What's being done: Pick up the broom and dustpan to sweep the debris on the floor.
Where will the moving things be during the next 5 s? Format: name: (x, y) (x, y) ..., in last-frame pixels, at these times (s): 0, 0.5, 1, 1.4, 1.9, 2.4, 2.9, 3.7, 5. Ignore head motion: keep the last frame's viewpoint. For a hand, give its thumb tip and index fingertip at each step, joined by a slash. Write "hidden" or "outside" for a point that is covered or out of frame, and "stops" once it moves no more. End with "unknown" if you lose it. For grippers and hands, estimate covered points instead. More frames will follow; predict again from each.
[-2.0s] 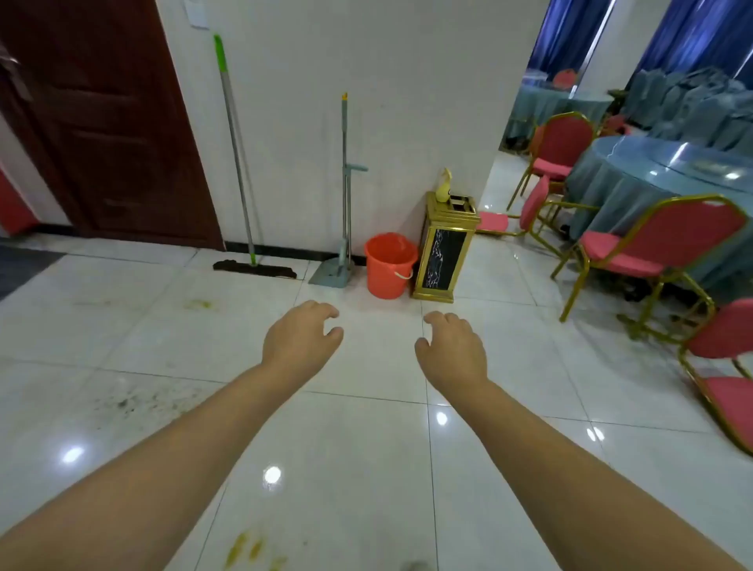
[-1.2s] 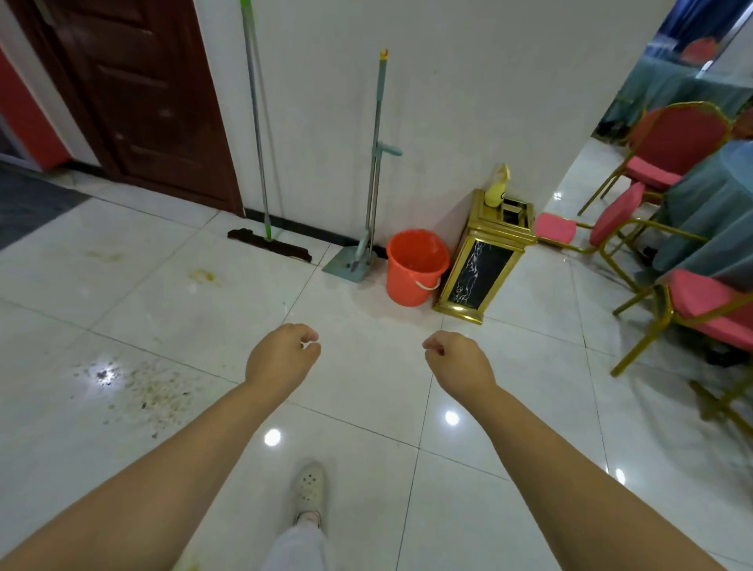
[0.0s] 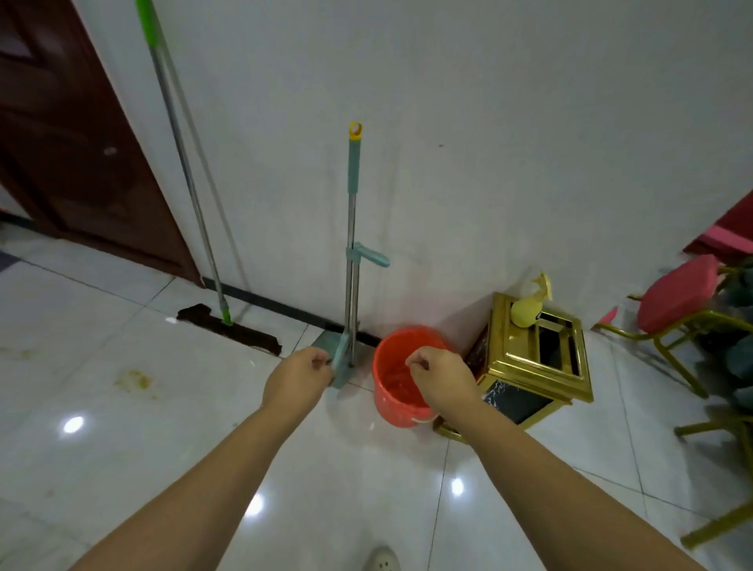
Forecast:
teal broom with yellow handle tip: (351, 253) (351, 253) (351, 253) (340, 264) (296, 296) (274, 323) (227, 379) (105, 552) outside
teal long-handled dustpan: (329, 351) (329, 351) (329, 351) (337, 256) (362, 271) (313, 332) (216, 439) outside outside
left hand: (325, 363)/(327, 356) (354, 275)/(352, 272) (369, 244)/(369, 254) (372, 238)/(372, 241) (343, 261)/(355, 270) (308, 312)/(335, 314) (246, 385)/(278, 384) outside outside
right hand: (416, 361)/(406, 366) (417, 271)/(410, 275) (410, 236)/(405, 241) (410, 237)/(407, 245) (399, 241)/(392, 246) (302, 266)/(304, 280) (251, 351)/(273, 359) (188, 566)/(200, 569) outside

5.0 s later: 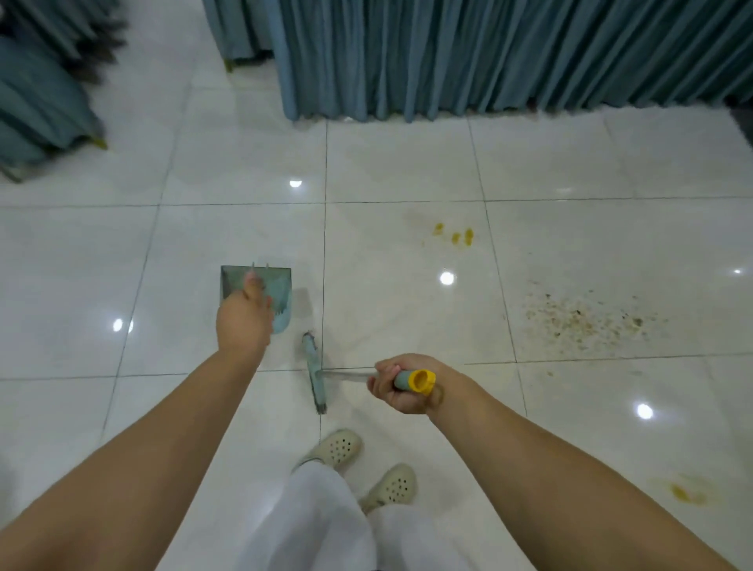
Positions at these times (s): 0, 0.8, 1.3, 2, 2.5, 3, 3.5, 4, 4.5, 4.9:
teal broom with yellow handle tip: (353, 376) (514, 404) (597, 385) (578, 284) (622, 246) (646, 216) (700, 206) (679, 155) (717, 203) (708, 199)
teal long-handled dustpan: (261, 292) (409, 322) (485, 308) (491, 180) (534, 150) (577, 127) (614, 114) (637, 88) (674, 104) (702, 126)
left hand: (246, 268)/(274, 310) (398, 312)/(406, 350) (463, 303)/(467, 339) (492, 171)/(493, 204) (535, 141)/(530, 174) (579, 113)/(575, 145) (618, 104)/(613, 134) (642, 73)/(638, 99) (685, 86)/(670, 113) (713, 108)/(689, 137)
right hand: (377, 369)/(375, 372) (557, 416)/(555, 416) (627, 406)/(629, 406) (610, 294)/(607, 294) (646, 260)/(646, 259) (677, 224)/(668, 228) (733, 216)/(730, 214) (701, 163)/(696, 162) (741, 219)/(739, 213) (713, 220)/(717, 212)

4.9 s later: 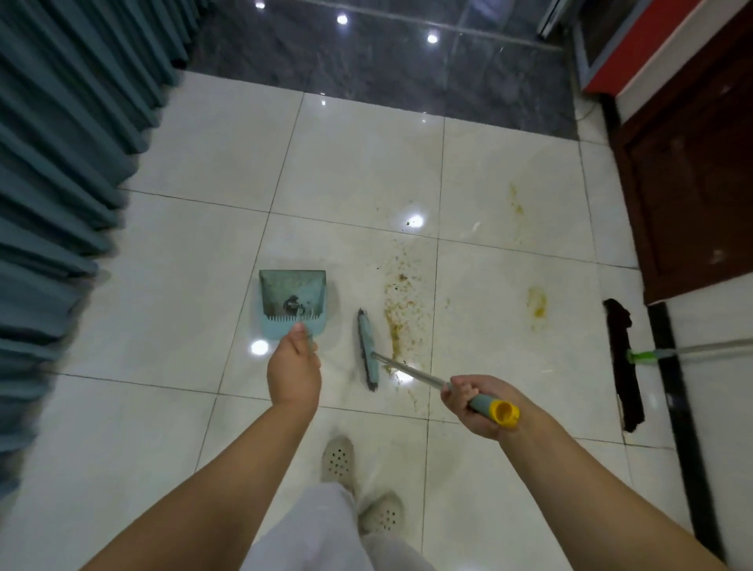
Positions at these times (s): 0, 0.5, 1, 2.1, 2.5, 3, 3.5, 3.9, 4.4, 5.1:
teal broom with yellow handle tip: (421, 376) (546, 462) outside (550, 393) (617, 414) (540, 377) (544, 429) (605, 552) (489, 414) (417, 334)
teal long-handled dustpan: (293, 300) (395, 356) (525, 399) (531, 280) (527, 265) (505, 261) (487, 302) (469, 332) (436, 232) (414, 176)
left hand: (292, 320)/(313, 338) (410, 372)/(415, 386) (523, 396)/(506, 413) (525, 290)/(513, 311) (512, 276)/(508, 305) (487, 272)/(484, 298) (468, 308)/(467, 343) (446, 326)/(440, 363) (421, 219)/(413, 248) (406, 164)/(389, 196)
right hand: (450, 382)/(447, 384) (584, 493)/(581, 498) outside (549, 419)/(550, 424) (615, 429)/(617, 434) (532, 403)/(534, 409) (536, 463)/(533, 469) (609, 564)/outside (480, 425)/(480, 427) (400, 350)/(398, 348)

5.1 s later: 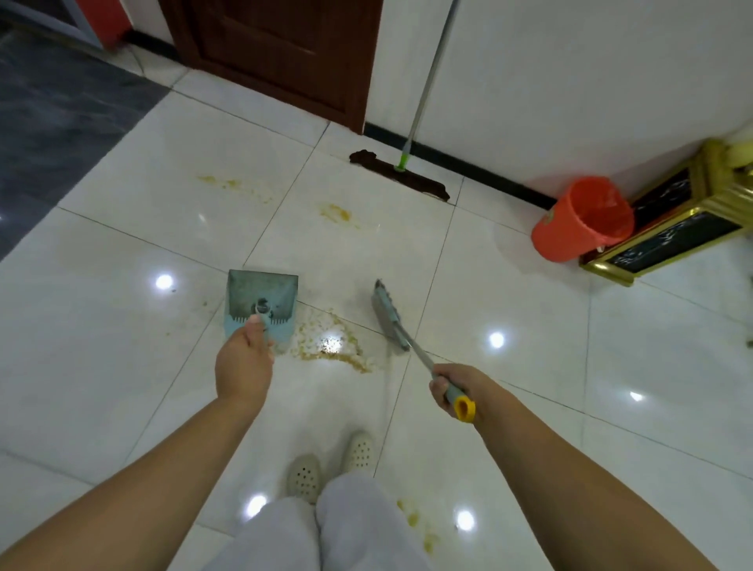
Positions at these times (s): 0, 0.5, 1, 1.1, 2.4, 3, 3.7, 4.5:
teal broom with yellow handle tip: (421, 353) (475, 381) (369, 365) (348, 359) (256, 324) (296, 257) (241, 219) (182, 213)
teal long-handled dustpan: (261, 305) (310, 302) (272, 300) (251, 304) (108, 334) (111, 296) (138, 219) (28, 270)
yellow-brown crumb debris: (334, 350) (334, 350) (337, 339) (324, 339) (225, 325) (272, 331) stops
left hand: (248, 311)/(270, 340) (283, 311)/(300, 345) (237, 315)/(262, 347) (219, 323)/(244, 353) (67, 356)/(118, 365) (68, 304)/(127, 319) (111, 242)/(157, 253) (10, 298)/(68, 298)
right hand: (433, 374)/(435, 377) (480, 397)/(481, 399) (354, 383)/(354, 382) (332, 375)/(333, 373) (259, 340)/(259, 343) (304, 264)/(303, 268) (257, 236)/(256, 234) (202, 219)/(209, 225)

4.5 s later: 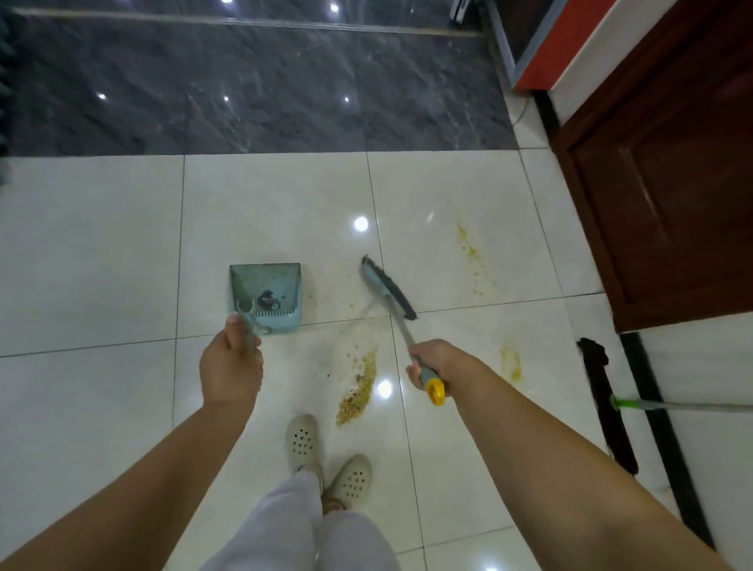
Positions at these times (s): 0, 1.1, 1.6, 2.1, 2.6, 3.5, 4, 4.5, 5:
teal broom with yellow handle tip: (405, 332) (427, 206) (453, 148) (428, 233) (429, 357) (384, 257) (397, 298) (324, 318) (400, 333)
teal long-handled dustpan: (266, 297) (265, 198) (307, 174) (309, 271) (311, 439) (321, 412) (316, 451) (328, 487) (362, 497)
left hand: (231, 311)/(258, 341) (222, 187)/(259, 220) (295, 203)/(325, 218) (296, 308)/(338, 310) (301, 474)/(349, 459) (323, 455)/(359, 436) (330, 481)/(358, 453) (355, 545)/(382, 501) (376, 526)/(391, 485)
right hand: (411, 356)/(410, 363) (444, 217)/(447, 220) (463, 154)/(462, 158) (444, 247)/(450, 249) (458, 374)/(457, 376) (400, 260)/(403, 259) (421, 296)/(428, 299) (342, 313)/(354, 313) (433, 309)/(430, 312)

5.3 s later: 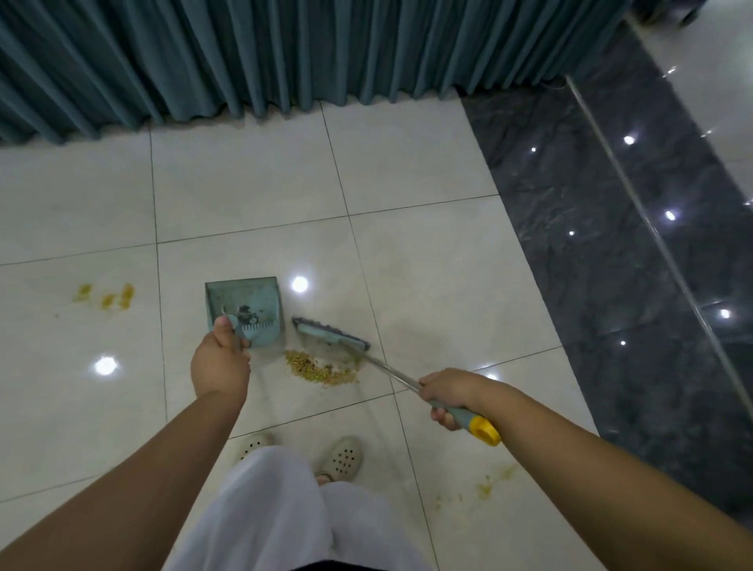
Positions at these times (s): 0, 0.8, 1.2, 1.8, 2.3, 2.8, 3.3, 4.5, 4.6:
teal broom with yellow handle tip: (393, 373) (374, 397) (346, 429) (279, 449) (192, 456) (215, 409) (242, 286) (223, 377) (236, 359)
teal long-handled dustpan: (245, 311) (227, 314) (205, 323) (98, 331) (38, 333) (48, 323) (33, 301) outside outside
yellow-brown crumb debris: (321, 370) (321, 370) (321, 370) (321, 370) (157, 405) (297, 369) stops
left hand: (214, 315)/(241, 340) (203, 319)/(228, 349) (157, 320)/(189, 350) (54, 319)/(75, 364) (16, 319)/(30, 366) (4, 319)/(29, 359) outside/(16, 348) outside outside
right hand: (429, 395)/(418, 396) (396, 431)/(390, 432) (363, 473)/(361, 463) (276, 480)/(269, 489) (196, 496)/(190, 504) (227, 441)/(222, 449) (253, 303)/(253, 310) (244, 414)/(258, 400) (252, 389)/(263, 382)

